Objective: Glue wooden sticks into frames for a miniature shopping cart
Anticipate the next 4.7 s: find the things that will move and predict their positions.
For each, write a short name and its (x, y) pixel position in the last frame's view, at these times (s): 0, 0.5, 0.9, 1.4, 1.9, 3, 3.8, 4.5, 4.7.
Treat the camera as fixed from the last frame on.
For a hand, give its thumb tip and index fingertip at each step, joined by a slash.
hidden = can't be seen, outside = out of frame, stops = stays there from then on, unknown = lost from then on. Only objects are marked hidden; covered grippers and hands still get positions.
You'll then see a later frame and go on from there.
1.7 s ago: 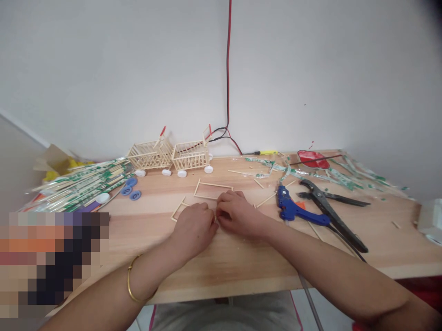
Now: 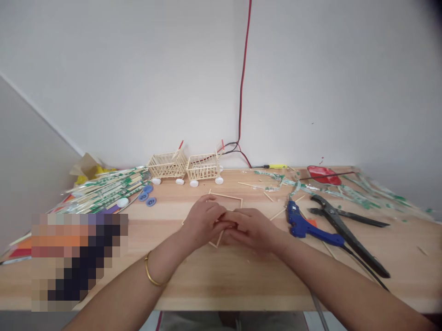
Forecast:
short wooden stick: hidden hidden hidden (271, 234) (271, 234) (261, 234) (218, 240) (222, 235) (223, 234)
left hand: (232, 221)/(225, 220) (228, 213)/(218, 220) (229, 215)/(220, 220) (201, 185)/(202, 190) (193, 180)/(193, 187) (189, 219)/(185, 220) (206, 240)/(205, 244) (210, 245)/(207, 252) (214, 244)/(210, 249)
right hand: (228, 232)/(220, 225) (231, 222)/(224, 216) (231, 223)/(224, 218) (256, 185)/(249, 185) (301, 158)/(292, 165) (272, 242)/(277, 246) (224, 233)/(223, 238) (233, 224)/(228, 226) (232, 224)/(232, 228)

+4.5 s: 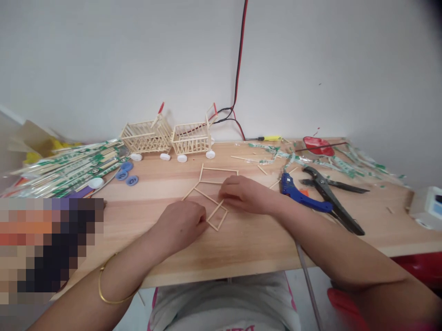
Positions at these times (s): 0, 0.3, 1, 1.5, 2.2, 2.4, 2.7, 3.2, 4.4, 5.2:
short wooden stick: (215, 211) (216, 211) (200, 189) (200, 192) (191, 186) (192, 186) (191, 186) (191, 186) (184, 181) (178, 181)
longer wooden stick: hidden hidden hidden hidden hidden hidden hidden hidden (349, 147) (258, 153)
bunch of empty green-printed plastic wrappers: (269, 150) (269, 150) (269, 150) (269, 150) (261, 147) (290, 124) outside (383, 159) (373, 173) (373, 173)
left hand: (203, 222)/(200, 229) (206, 221)/(202, 226) (200, 179)/(203, 182) (202, 181)/(203, 188) (192, 174)/(195, 181) (192, 174)/(195, 181) (193, 175)/(194, 181) (193, 175)/(194, 181) (186, 171)/(187, 175) (179, 167)/(180, 173)
right hand: (226, 200)/(221, 202) (225, 200)/(225, 203) (241, 161)/(241, 157) (282, 128)/(281, 130) (253, 152)/(259, 150) (284, 125)/(285, 130) (418, 71)/(409, 89) (365, 145)/(387, 159) (329, 133)/(325, 135) (264, 167)/(264, 163)

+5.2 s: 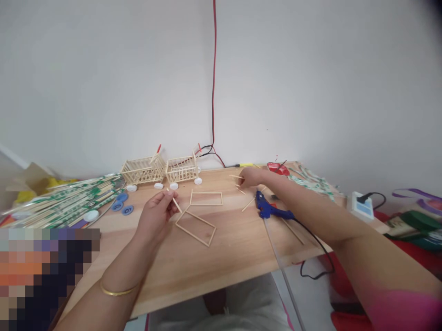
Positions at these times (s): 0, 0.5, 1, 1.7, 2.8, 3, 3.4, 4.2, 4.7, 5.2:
short wooden stick: (175, 202) (165, 201) (174, 203) (188, 206) hidden hidden (220, 210) (211, 217) (208, 230) (207, 232)
longer wooden stick: (237, 177) (237, 181) (231, 193) (223, 207) (228, 203) (224, 204) (234, 185) (215, 213) (211, 229) (210, 232)
right hand: (243, 187)/(243, 184) (238, 192)/(235, 192) (230, 208)/(228, 205) (221, 210)/(226, 216) (225, 215)/(229, 220) (223, 216)/(228, 220) (224, 201)/(224, 206) (221, 207)/(218, 209) (217, 221)/(213, 224) (216, 222)/(213, 225)

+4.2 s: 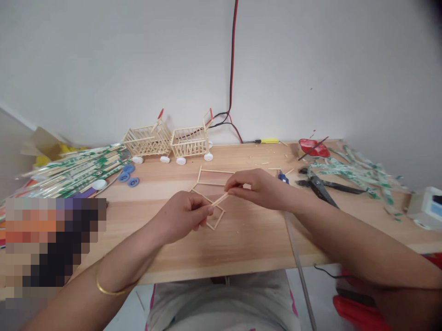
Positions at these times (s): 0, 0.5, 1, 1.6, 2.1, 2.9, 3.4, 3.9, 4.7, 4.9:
short wooden stick: (217, 202) (213, 215) (212, 217) (214, 215) (214, 213) (215, 212) (215, 213) stops
longer wooden stick: (222, 199) (217, 214) (215, 218) (218, 216) (218, 215) (221, 213) (221, 213) (219, 217) stops
left hand: (213, 211)/(207, 224) (210, 223)/(200, 240) (205, 230)/(202, 242) (205, 226)/(205, 231) stops
right hand: (231, 192)/(226, 194) (224, 207)/(219, 210) (224, 207)/(220, 210) (223, 208)/(219, 211) (223, 207)/(218, 209) (227, 200)/(219, 201) (227, 202)/(218, 202) (224, 205)/(219, 208) (224, 207)/(221, 211) (225, 207)/(221, 212)

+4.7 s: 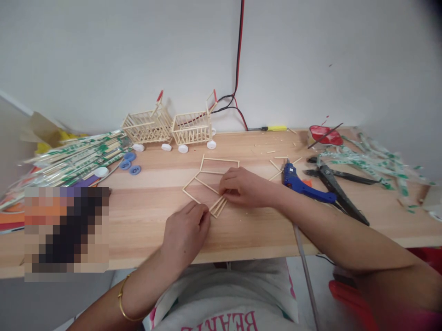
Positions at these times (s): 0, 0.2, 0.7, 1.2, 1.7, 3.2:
black ratchet cutter: (334, 184) (334, 184) (334, 184) (334, 184) (334, 184) (381, 172)
short wooden stick: (216, 203) (216, 203) (216, 203) (225, 198) (232, 174) hidden
longer wooden stick: (220, 207) (219, 206) (218, 205) (223, 201) (228, 197) (228, 197)
left hand: (205, 213)/(206, 217) (205, 213)/(207, 216) (204, 211)/(206, 213) (224, 201)/(222, 200) (224, 181)/(225, 184) (218, 181)/(219, 185)
right hand: (227, 195)/(223, 199) (227, 195)/(224, 200) (231, 197)/(229, 200) (235, 196)/(232, 197) (242, 174)/(238, 169) (416, 181)/(379, 175)

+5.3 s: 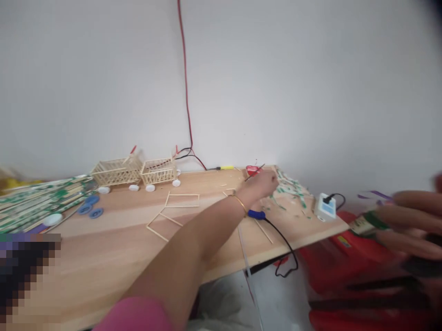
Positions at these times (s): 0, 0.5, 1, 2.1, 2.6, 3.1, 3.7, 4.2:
black ratchet cutter: hidden (301, 179) (206, 203) (205, 214) (203, 211) stops
short wooden stick: hidden (237, 176) (177, 191) (189, 203) (189, 201) stops
left hand: (281, 178)/(282, 182) (240, 179)/(237, 182) (176, 195)/(176, 201) (186, 206)/(188, 213) (185, 206)/(190, 208) (187, 206)/(189, 212) (193, 204)/(192, 209) (193, 204)/(189, 209)

